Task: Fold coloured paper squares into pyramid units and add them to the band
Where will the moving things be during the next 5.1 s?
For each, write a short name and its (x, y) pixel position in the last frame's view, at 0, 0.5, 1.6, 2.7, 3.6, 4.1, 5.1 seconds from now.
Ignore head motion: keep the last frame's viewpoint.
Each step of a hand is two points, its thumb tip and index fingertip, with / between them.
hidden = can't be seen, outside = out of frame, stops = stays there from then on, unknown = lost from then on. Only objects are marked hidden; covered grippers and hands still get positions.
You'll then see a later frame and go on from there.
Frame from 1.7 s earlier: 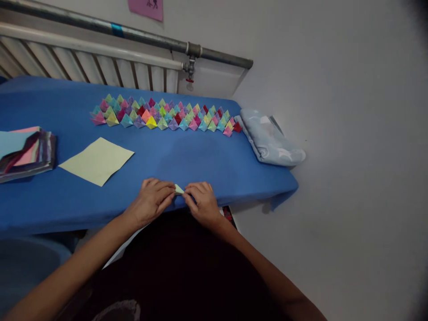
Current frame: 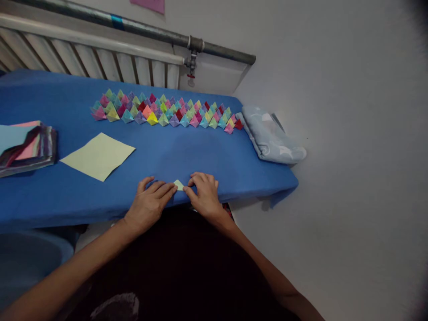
small light green folded paper unit: (179, 185) (176, 185) (182, 188) (181, 174) (181, 181) (180, 186) (179, 187)
left hand: (166, 193)/(179, 189) (162, 196)/(174, 186) (179, 187)/(181, 188) (178, 174)/(181, 174) (185, 182)/(177, 171) (183, 180)/(180, 180) (181, 176)/(178, 187)
right hand: (186, 185)/(188, 187) (186, 185)/(188, 188) (190, 185)/(191, 185) (182, 178)/(181, 175) (190, 185)/(184, 182) (179, 190)/(185, 198) (176, 193)/(174, 196)

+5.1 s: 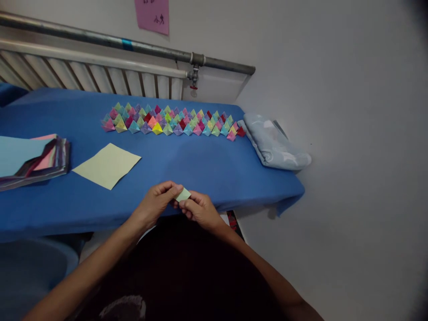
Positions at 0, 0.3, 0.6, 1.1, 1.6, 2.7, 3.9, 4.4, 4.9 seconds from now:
left hand: (185, 185)/(182, 195) (184, 194)/(176, 204) (186, 195)/(179, 205) (186, 196)/(180, 208) (184, 190)/(178, 201) (174, 193)/(172, 197) (178, 195)/(176, 198) (177, 191)/(174, 196) (176, 195)/(181, 195)
right hand: (180, 202)/(178, 204) (182, 199)/(183, 205) (187, 193)/(190, 202) (185, 193)/(186, 199) (185, 195)/(189, 203) (188, 201)/(182, 198) (187, 195)/(186, 198) (187, 192)/(188, 197) (186, 191)/(189, 197)

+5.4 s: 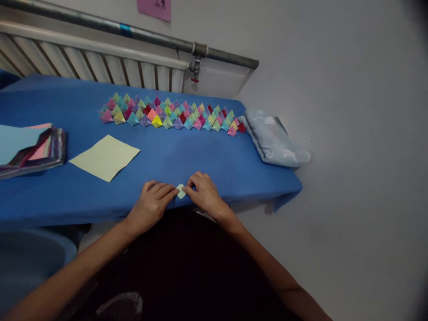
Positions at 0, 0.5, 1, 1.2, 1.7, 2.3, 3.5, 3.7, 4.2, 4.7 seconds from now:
small light green folded paper unit: (181, 191) (182, 192) (185, 192) (182, 191) (181, 179) (188, 180) (183, 190) stops
left hand: (169, 194)/(180, 190) (171, 196)/(179, 191) (180, 189)/(184, 191) (179, 188)/(185, 187) (183, 179)/(181, 176) (189, 183)/(187, 178) (180, 194)/(182, 192) (179, 192)/(182, 192) (179, 185)/(182, 187) (179, 185)/(180, 186)
right hand: (185, 185)/(190, 189) (186, 185)/(189, 190) (191, 188)/(192, 187) (193, 188)/(193, 185) (196, 180)/(197, 179) (189, 183)/(192, 188) (187, 194)/(183, 192) (188, 194)/(185, 193) (188, 187)/(188, 191) (189, 185)/(189, 191)

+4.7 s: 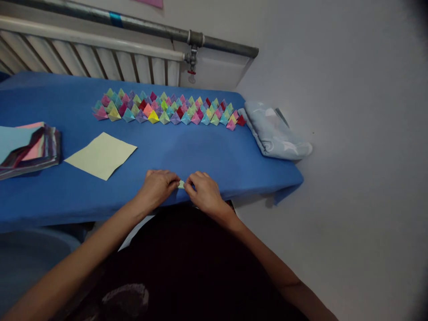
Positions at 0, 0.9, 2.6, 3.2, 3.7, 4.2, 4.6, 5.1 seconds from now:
small light green folded paper unit: (181, 185) (182, 184) hidden (176, 145) (182, 121) (183, 126) (182, 133) (181, 135)
left hand: (177, 181)/(179, 182) (169, 192)/(184, 187) (179, 187)/(173, 193) (176, 146)/(167, 151) (184, 115)/(180, 124) (181, 124)/(181, 127) (181, 131)/(182, 132) (179, 130)/(179, 133)

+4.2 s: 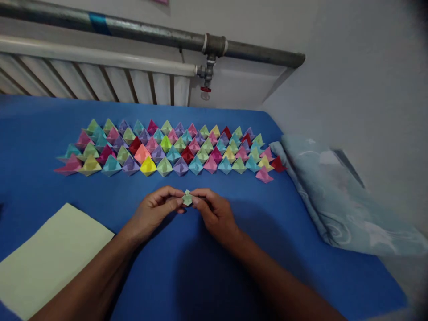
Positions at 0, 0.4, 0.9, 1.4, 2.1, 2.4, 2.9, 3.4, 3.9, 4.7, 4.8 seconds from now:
small light green folded paper unit: (187, 198) (186, 207) (184, 210) (183, 206) (180, 204) (185, 211) (183, 216) (179, 209) (184, 217) (188, 219) (188, 216)
left hand: (185, 198)/(185, 196) (184, 207)/(186, 206) (180, 205)/(181, 207) (183, 206)/(178, 198) (178, 205)/(179, 193) (182, 210)/(188, 198) (182, 210)/(187, 203) (173, 205)/(177, 201) (178, 211)/(188, 207) (183, 215)/(186, 210) (183, 214)/(187, 208)
right hand: (194, 198)/(188, 198) (191, 203)/(185, 206) (193, 207)/(188, 212) (194, 207)/(191, 212) (189, 207)/(189, 204) (191, 210)/(185, 207) (186, 210)/(186, 215) (192, 213)/(185, 207) (195, 215)/(190, 218) (193, 215)/(188, 209) (194, 213)/(190, 212)

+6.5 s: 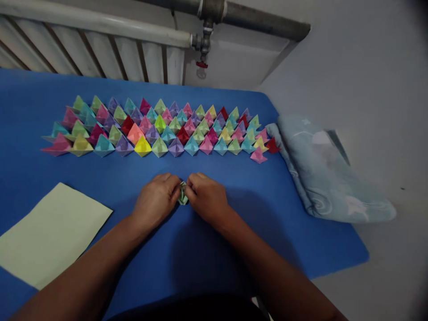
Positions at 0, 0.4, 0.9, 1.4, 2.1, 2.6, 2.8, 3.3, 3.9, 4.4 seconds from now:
left hand: (178, 186)/(178, 191) (179, 187)/(177, 190) (181, 192)/(178, 190) (182, 192)/(177, 190) (182, 184)/(191, 179) (174, 181)/(173, 184) (176, 177)/(184, 169) (184, 187)/(186, 187) (184, 189)/(180, 193) (183, 186)/(178, 194)
right hand: (187, 184)/(188, 189) (190, 187)/(188, 186) (189, 189)/(186, 186) (188, 191)/(186, 185) (183, 210)/(179, 206) (200, 188)/(184, 180) (194, 186)/(192, 175) (192, 190)/(187, 175) (192, 187)/(191, 187) (192, 186)/(192, 191)

